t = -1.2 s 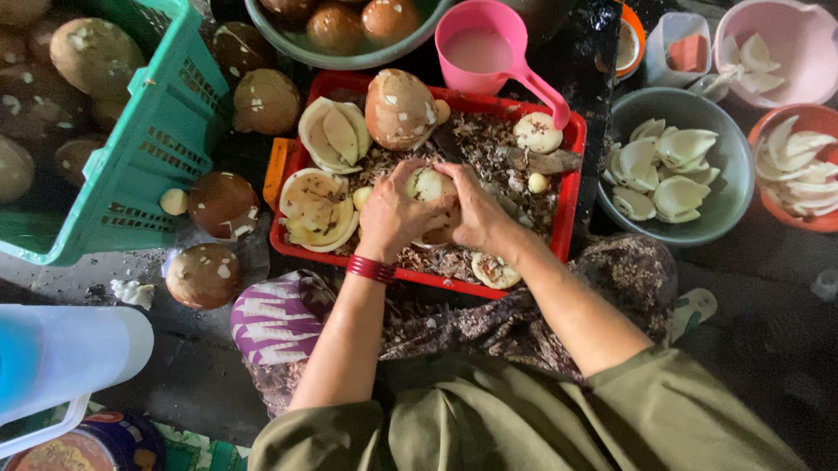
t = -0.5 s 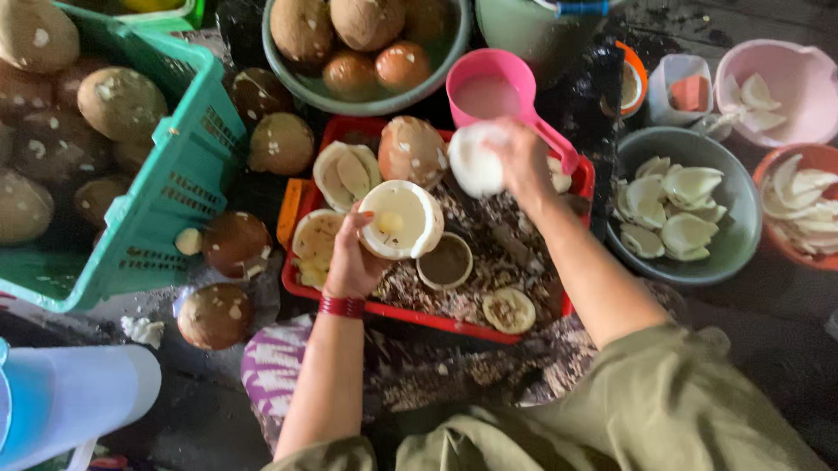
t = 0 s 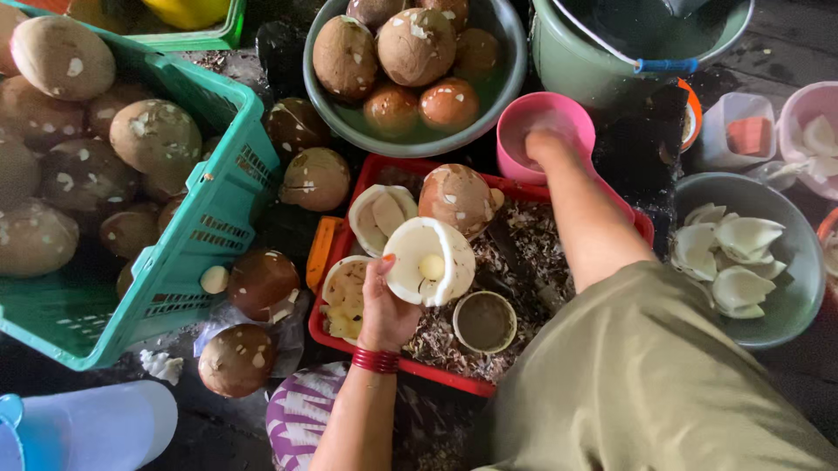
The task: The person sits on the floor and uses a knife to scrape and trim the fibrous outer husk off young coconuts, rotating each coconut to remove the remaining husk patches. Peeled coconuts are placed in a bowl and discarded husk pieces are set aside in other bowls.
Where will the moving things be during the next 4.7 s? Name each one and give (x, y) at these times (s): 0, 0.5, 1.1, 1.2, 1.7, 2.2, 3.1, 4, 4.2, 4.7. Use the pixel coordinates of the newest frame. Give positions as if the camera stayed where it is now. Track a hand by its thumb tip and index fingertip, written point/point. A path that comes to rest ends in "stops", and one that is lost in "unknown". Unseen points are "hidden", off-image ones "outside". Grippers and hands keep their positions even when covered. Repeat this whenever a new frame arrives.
peeled hollow coconut: (428, 262) (446, 261) (428, 258) (427, 255) (424, 260) (417, 254) (366, 272) (485, 275) (490, 267) (481, 282)
knife with dark handle: (592, 270) (592, 270) (592, 270) (592, 270) (592, 270) hidden hidden (582, 314) (600, 311) (543, 291)
curved white coconut piece: hidden hidden hidden hidden (468, 240) (542, 129) (536, 163) stops
white coconut piece: (526, 141) (540, 155) hidden hidden hidden hidden hidden hidden hidden hidden
white coconut piece: hidden (477, 228) (539, 135) (534, 136) (528, 155) hidden hidden hidden hidden hidden
small yellow coconut embryo: (431, 267) (442, 261) (429, 250) (431, 250) (435, 248) (474, 299) stops
left hand: (386, 255)/(413, 235) (439, 278)/(412, 222) (403, 259)/(413, 232) (403, 252)/(416, 235) (426, 271)/(407, 221) (412, 273)/(402, 219) (364, 267)/(336, 239) (461, 254)/(457, 228) (457, 249)/(464, 236) (434, 246)/(470, 234)
right hand: (528, 144)/(526, 130) (479, 237)/(461, 206) (521, 137)/(533, 111) (511, 142)/(533, 108) (458, 242)/(450, 203) (537, 140)/(540, 125) (564, 275)/(562, 231) (526, 282)/(531, 287) (547, 265)/(535, 248) (528, 269)/(500, 252)

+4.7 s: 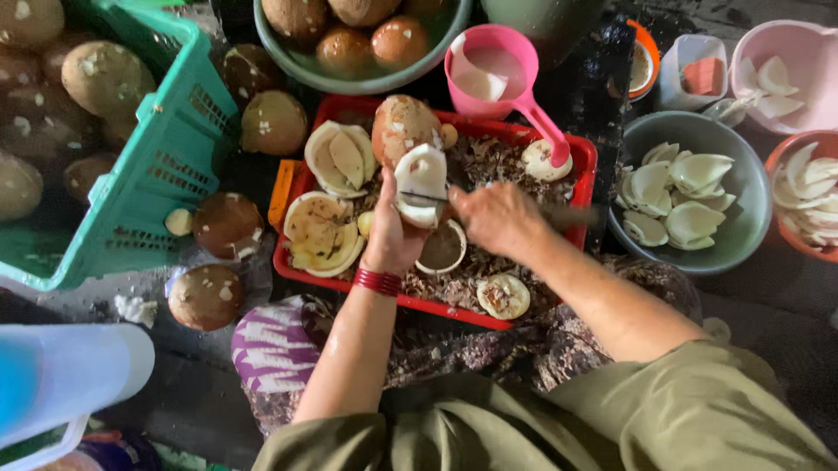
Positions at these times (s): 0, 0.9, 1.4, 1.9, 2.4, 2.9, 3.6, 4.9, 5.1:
peeled hollow coconut: (422, 186) (443, 146) (473, 71) (490, 135) (488, 146) stops
knife with dark handle: (491, 207) (458, 197) (518, 195) (552, 149) (535, 124) (507, 112) (496, 190) (536, 128) (533, 126)
curved white coconut piece: (477, 75) (477, 75) (477, 75) (477, 75) (490, 93) (484, 89) (420, 158) hidden hidden
left hand: (387, 169)/(424, 161) (424, 145)/(438, 116) (453, 57)/(459, 59) (491, 126)/(491, 125) (461, 82)/(460, 79) (475, 121)/(454, 112) (406, 145)/(420, 125) (484, 69)/(477, 70) (481, 61)/(488, 55)
right hand: (483, 195)/(458, 182) (470, 200)/(481, 205) (515, 194)/(536, 198) (548, 178)/(553, 175) (535, 150)/(547, 156) (499, 128)/(501, 106) (478, 185)/(474, 181) (531, 148)/(545, 158) (526, 150)/(541, 159)

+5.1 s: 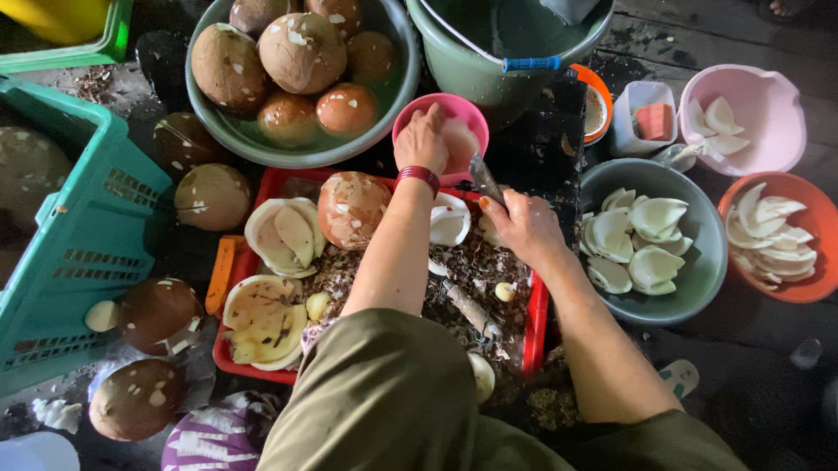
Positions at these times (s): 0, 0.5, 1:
knife with dark handle: (488, 183) (446, 193) (415, 251)
white coconut piece: (457, 139) (412, 189) (381, 207)
left hand: (435, 115)/(442, 108) (400, 188)/(404, 168) (346, 189)/(384, 181)
right hand: (484, 204)/(501, 210) (453, 209)/(468, 201) (437, 253)/(433, 246)

